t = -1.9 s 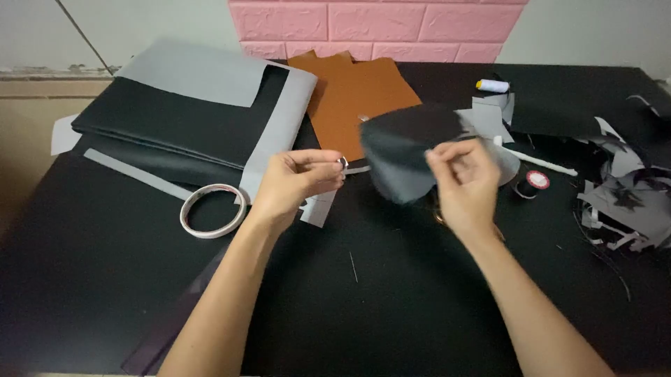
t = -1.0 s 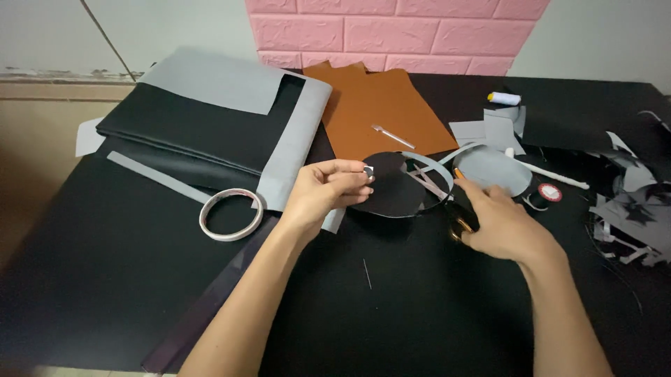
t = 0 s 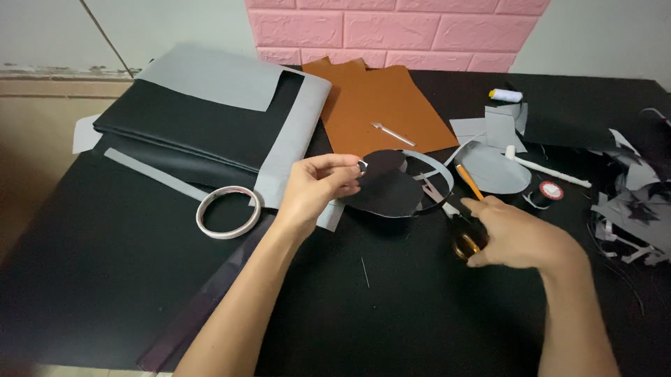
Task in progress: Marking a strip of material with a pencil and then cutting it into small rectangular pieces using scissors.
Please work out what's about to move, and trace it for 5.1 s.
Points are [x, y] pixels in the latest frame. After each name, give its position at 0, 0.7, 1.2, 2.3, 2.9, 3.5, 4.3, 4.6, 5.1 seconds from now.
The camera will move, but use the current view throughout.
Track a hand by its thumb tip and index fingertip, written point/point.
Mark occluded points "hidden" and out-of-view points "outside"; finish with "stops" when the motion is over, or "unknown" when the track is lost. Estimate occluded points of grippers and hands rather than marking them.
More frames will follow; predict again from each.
tiny black heart cutout: [362, 165] [360, 166] [363, 164] [401, 195] [402, 197] [399, 199] [383, 176] [392, 180] [387, 182]
scissors with amber handles: [453, 213] [461, 224] [447, 246] [450, 237] stops
small white tape backing: hidden hidden hidden hidden hidden [402, 199] [403, 194] [450, 177] outside
left hand: [359, 170]/[361, 163] [356, 169]/[360, 163] [358, 171]/[361, 160] [397, 199]/[396, 190] [395, 197]/[400, 192] [394, 198]/[399, 191] [379, 177]/[383, 171] [390, 180]/[390, 175] [380, 180]/[389, 184]
right hand: [473, 268]/[466, 200] [491, 257]/[465, 226] [481, 267]/[445, 242] [410, 202]/[403, 195] [400, 204]/[397, 193] [400, 204]/[396, 196] [411, 203]/[404, 194] [458, 189]/[454, 179] outside

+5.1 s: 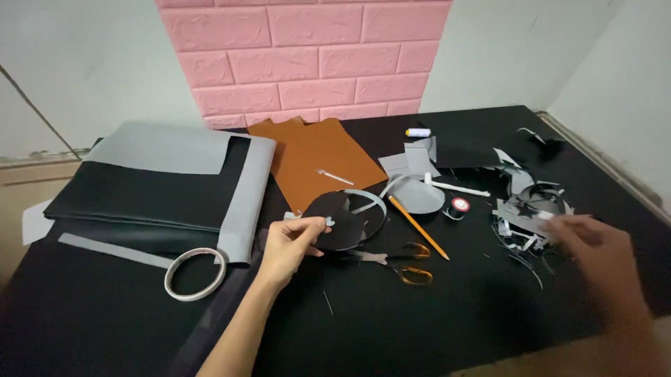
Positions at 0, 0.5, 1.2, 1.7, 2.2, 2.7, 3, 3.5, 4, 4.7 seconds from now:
large black leather heart: [338, 221] [338, 221] [338, 221] [338, 221] [335, 206] [341, 212] stops
tiny black heart cutout: [329, 222] [325, 219] [326, 220] [284, 205] [260, 229] [238, 231] [221, 226] [232, 229] [286, 257] [360, 294]
small white tape backing: [545, 216] [604, 245] hidden hidden hidden hidden hidden hidden hidden hidden
notched grey rectangular strip: [290, 217] [290, 217] [290, 217] [290, 217] [290, 217] [277, 240] [265, 236] [326, 271] [372, 312] [381, 310]
left hand: [323, 221]/[332, 223] [319, 218]/[326, 220] [320, 220]/[327, 222] [277, 206]/[277, 205] [255, 228]/[256, 226] [231, 233]/[232, 228] [214, 230]/[214, 223] [223, 233]/[228, 230] [344, 302]/[344, 305] [352, 298]/[352, 289]
right hand: [552, 226]/[546, 224] [613, 251]/[612, 248] [596, 245]/[585, 234] [367, 254]/[363, 228] [346, 265]/[320, 244] [294, 276]/[290, 267] [301, 243]/[285, 237] [384, 305]/[363, 298] [414, 276]/[398, 253] [414, 288]/[408, 264]

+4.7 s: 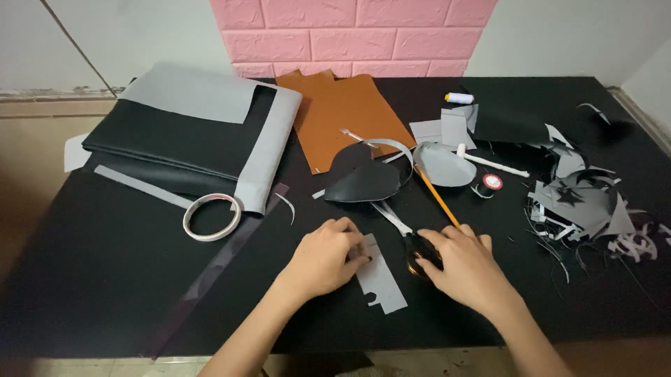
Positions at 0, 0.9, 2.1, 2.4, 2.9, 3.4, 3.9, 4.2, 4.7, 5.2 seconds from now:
tiny black heart cutout: [368, 259] [375, 272] [363, 267] stops
notched grey rectangular strip: [379, 275] [370, 268] [357, 264] stops
orange pencil: [441, 202] [444, 219] [398, 221] [396, 221] [396, 220] [399, 219] [402, 219] [405, 218] [400, 220] [399, 222]
left hand: [359, 262]/[361, 253] [376, 289]/[371, 271] [371, 296]/[360, 277] [368, 295]/[360, 273] [368, 295]/[361, 274] [366, 295]/[362, 272] [366, 294]/[361, 272] [364, 294]/[362, 272] [364, 293]/[362, 271] [355, 290]/[358, 268]
right hand: [426, 261]/[424, 236] [402, 229]/[399, 233] [369, 245]/[370, 252] [367, 247]/[370, 254] [368, 248]/[368, 251] [369, 246]/[370, 252] [371, 248]/[371, 251] [374, 246]/[373, 253] [368, 248]/[370, 253] [368, 251]/[369, 255]

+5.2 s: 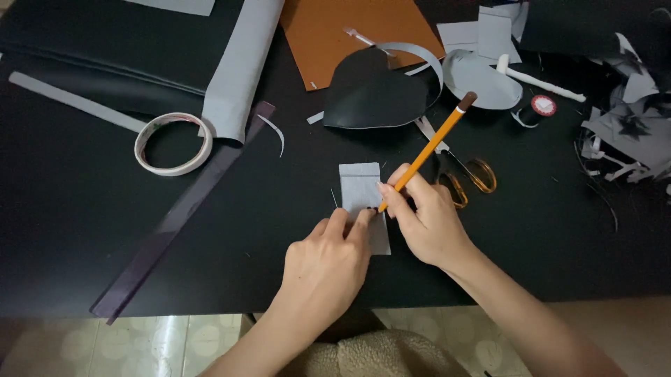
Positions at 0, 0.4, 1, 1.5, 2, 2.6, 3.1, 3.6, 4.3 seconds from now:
orange pencil: [427, 153] [426, 158] [426, 159] [464, 145] [430, 151] [428, 152] [429, 154] [428, 157] [424, 156]
left hand: [363, 236]/[368, 210] [356, 225]/[366, 212] [359, 225]/[367, 210] [359, 236]/[369, 209] [357, 250]/[373, 214] [358, 253]/[372, 215] [357, 254]/[373, 215] [357, 253]/[373, 215] [362, 251]/[375, 215]
right hand: [382, 190]/[383, 195] [383, 193]/[380, 205] [383, 195]/[380, 207] [400, 171]/[396, 179] [383, 186]/[385, 197] [381, 187]/[381, 193] [381, 187]/[380, 192] [377, 190]/[378, 197] [377, 193]/[378, 202]

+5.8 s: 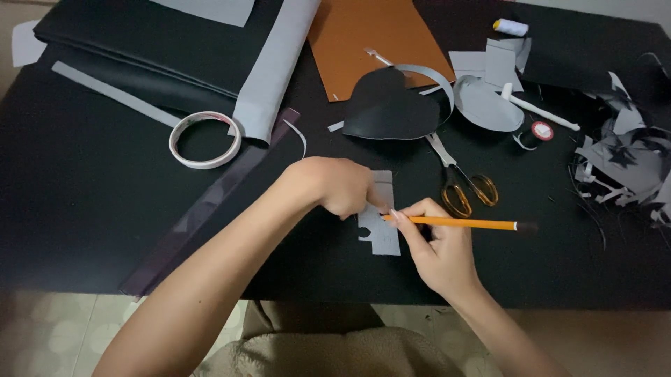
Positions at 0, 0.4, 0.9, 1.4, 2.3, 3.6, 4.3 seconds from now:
tiny black heart cutout: [384, 217] [385, 215] [387, 204] [387, 204] [387, 204] [384, 190] [385, 189]
notched grey rectangular strip: [380, 215] [378, 214] [380, 213] [380, 214] [372, 215] [369, 199] [370, 198]
orange pencil: [460, 222] [462, 220] [499, 224] [422, 238] [456, 192] [448, 168] [450, 169]
left hand: [346, 208]/[361, 211] [345, 208]/[362, 208] [357, 201]/[380, 202] [380, 214]/[373, 208] [360, 194]/[369, 189] [410, 239]/[379, 216] [404, 233]/[382, 207]
right hand: [398, 212]/[393, 220] [399, 212]/[397, 222] [435, 195]/[427, 199] [393, 229]/[396, 212] [431, 152]/[400, 170] [384, 172]/[401, 191] [388, 172]/[403, 189]

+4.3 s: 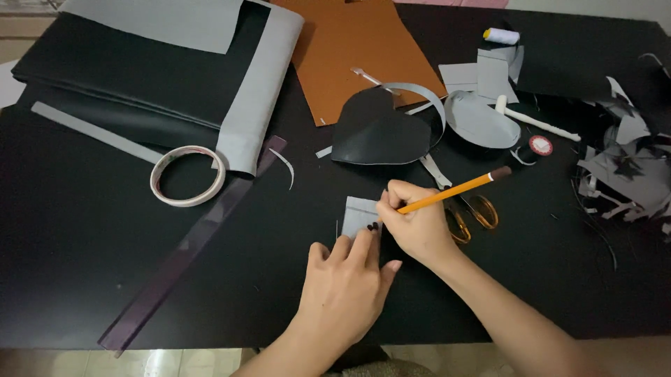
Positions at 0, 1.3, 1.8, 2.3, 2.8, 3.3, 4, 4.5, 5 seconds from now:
notched grey rectangular strip: [361, 228] [367, 242] [369, 243] [369, 243] [368, 243] [369, 243] [369, 242] [370, 242] [360, 232]
left hand: [398, 265]/[375, 237] [365, 259]/[372, 229] [360, 254]/[369, 229] [355, 252]/[370, 224] [354, 251]/[370, 227] [353, 251]/[369, 227] [350, 250]/[370, 225] [354, 262]/[370, 222] [367, 270]/[370, 239]

